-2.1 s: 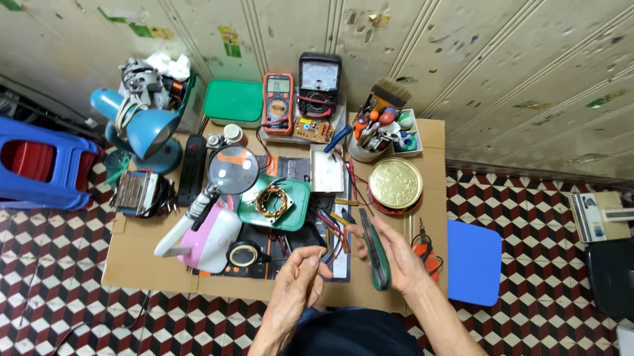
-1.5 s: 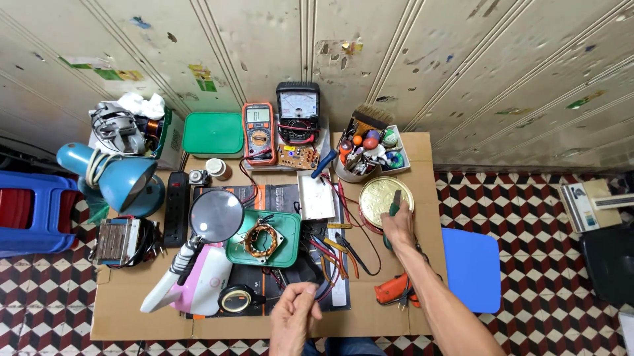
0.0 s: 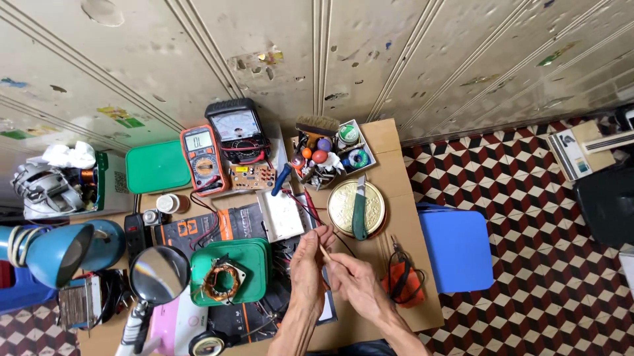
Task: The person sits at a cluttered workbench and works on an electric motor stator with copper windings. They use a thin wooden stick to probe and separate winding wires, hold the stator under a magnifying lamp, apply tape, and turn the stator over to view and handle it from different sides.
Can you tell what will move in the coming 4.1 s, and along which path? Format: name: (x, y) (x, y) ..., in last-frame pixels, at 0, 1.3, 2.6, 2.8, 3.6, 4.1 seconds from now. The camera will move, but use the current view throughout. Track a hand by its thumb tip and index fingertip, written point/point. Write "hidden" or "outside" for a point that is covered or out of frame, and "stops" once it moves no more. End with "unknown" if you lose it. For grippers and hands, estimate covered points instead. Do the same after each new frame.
thin wooden stick: (324, 252) (308, 292) (297, 309) (289, 293) (247, 282) (309, 267)
small black magnifier on clip stand: (207, 345) (207, 345) (206, 336) (213, 314) (217, 293) (201, 320)
left hand: (310, 235)/(325, 229) (218, 343)/(235, 330) outside (215, 352)/(227, 346) (213, 326)/(219, 313) (207, 355)/(208, 339)
right hand: (334, 266)/(323, 261) (310, 289)/(298, 287) (292, 306)/(289, 302) (283, 297)/(284, 296) (239, 281)/(236, 278) (318, 265)/(314, 265)

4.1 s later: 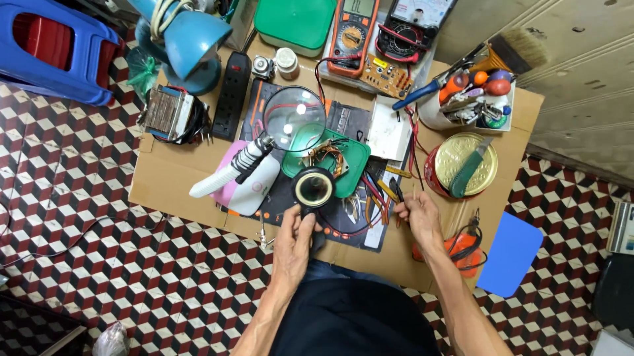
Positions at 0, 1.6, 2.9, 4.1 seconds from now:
small black magnifier on clip stand: (314, 188) (278, 103) (449, 209) (429, 194)
white tissue: hidden outside (440, 197) (443, 232)
left hand: (312, 219)/(309, 207) (274, 141)/(286, 136) (418, 239)/(428, 252) (414, 230)/(403, 213)
right hand: (411, 200)/(404, 198) outside (468, 192)/(457, 184) (433, 229)/(450, 215)

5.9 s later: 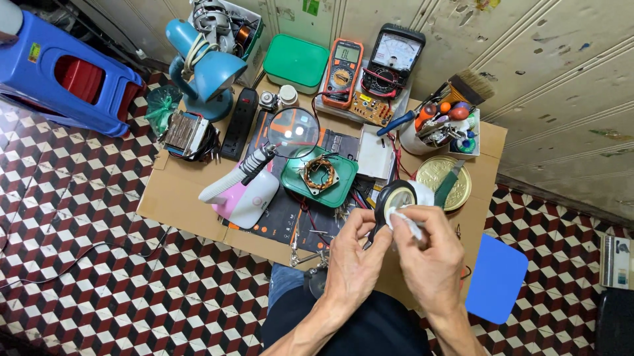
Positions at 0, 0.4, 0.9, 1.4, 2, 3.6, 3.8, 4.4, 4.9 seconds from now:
thin wooden stick: hidden hidden hidden (495, 233) hidden hidden (381, 49) (398, 232) (385, 207)
small black magnifier on clip stand: (397, 203) (395, 208) (394, 210) (364, 188) (354, 175) (265, 159) (259, 163) (302, 187) (309, 178)
white tissue: (407, 223) (411, 226) (384, 203) (443, 215) (376, 210) (250, 19) stops
left hand: (391, 230)/(385, 221) (389, 230)/(385, 223) (388, 234)/(384, 228) (360, 203)/(360, 208) (353, 197)/(354, 199) (259, 180)/(261, 178) (249, 183)/(255, 184) (293, 198)/(295, 208) (301, 190)/(305, 199)
right hand: (395, 221)/(404, 215) (405, 222)/(411, 218) (390, 211)/(398, 204) (495, 214)/(485, 209) (375, 222)/(380, 209) (279, 13)/outside (381, 23)/(360, 29) (415, 224)/(387, 222) (377, 198)/(371, 196)

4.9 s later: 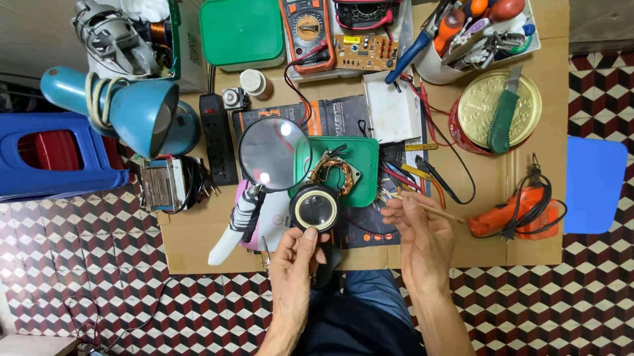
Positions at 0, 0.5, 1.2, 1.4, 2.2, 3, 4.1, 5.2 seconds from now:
thin wooden stick: (428, 208) (405, 186) (400, 186) (407, 182) (401, 193) (409, 196) (400, 169) (429, 174)
small black magnifier on clip stand: (315, 209) (333, 192) (332, 184) (335, 185) (295, 207) (305, 227) (279, 213) (279, 213)
left hand: (311, 232)/(321, 237) (327, 215)/(333, 220) (329, 206)/(336, 204) (331, 210)/(338, 209) (290, 235)/(304, 235) (304, 240)/(314, 239) (342, 258)/(317, 249) (358, 188)/(306, 199)
right hand: (413, 202)/(403, 195) (391, 180)/(385, 172) (383, 179)/(378, 167) (390, 176)/(385, 163) (385, 186)/(380, 175) (392, 189)/(387, 179) (384, 174)/(373, 172) (411, 182)/(401, 175)

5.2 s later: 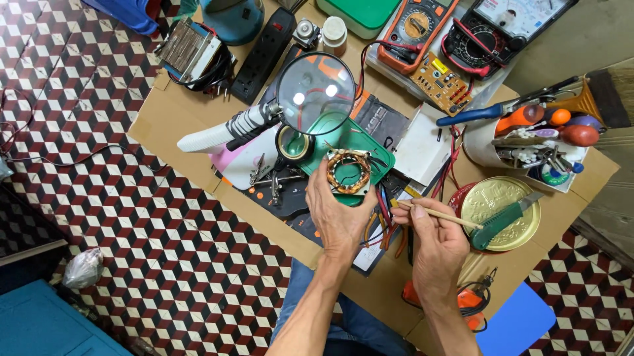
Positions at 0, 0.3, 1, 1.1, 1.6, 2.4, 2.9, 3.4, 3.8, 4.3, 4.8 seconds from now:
thin wooden stick: (439, 215) (437, 205) (422, 204) (419, 205) (410, 209) (411, 201) stops
motor stator with copper windings: (349, 172) (357, 172) (364, 173) (365, 173) (366, 173) stops
left hand: (368, 185)/(321, 158) (373, 191)/(334, 153) (388, 191)/(345, 154) (390, 191)/(345, 153) (379, 193)/(341, 155) stops
right hand: (419, 210)/(414, 200) (418, 202)/(415, 192) (402, 197)/(407, 191) (400, 197)/(404, 191) (392, 201)/(397, 196) (393, 194)/(397, 189) (391, 194)/(395, 191) (389, 196)/(393, 192) (390, 191)/(394, 186) stops

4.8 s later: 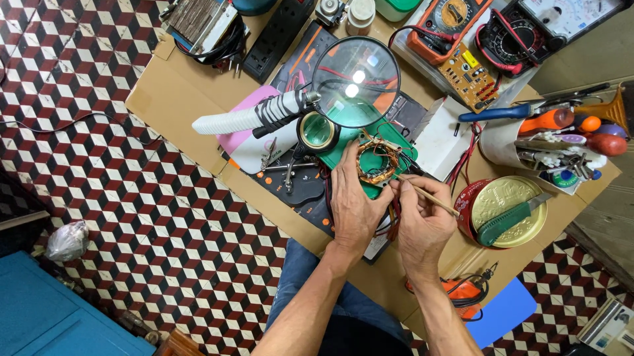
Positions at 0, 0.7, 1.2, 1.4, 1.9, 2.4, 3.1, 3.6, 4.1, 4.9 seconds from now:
left hand: (392, 185)/(354, 142) (392, 184)/(354, 140) (392, 184)/(354, 140) (392, 183)/(355, 140) (392, 184)/(354, 139) (393, 182)/(353, 137) (391, 183)/(353, 138) (389, 182)/(349, 138) (392, 193)/(386, 174) (391, 180)/(387, 168)

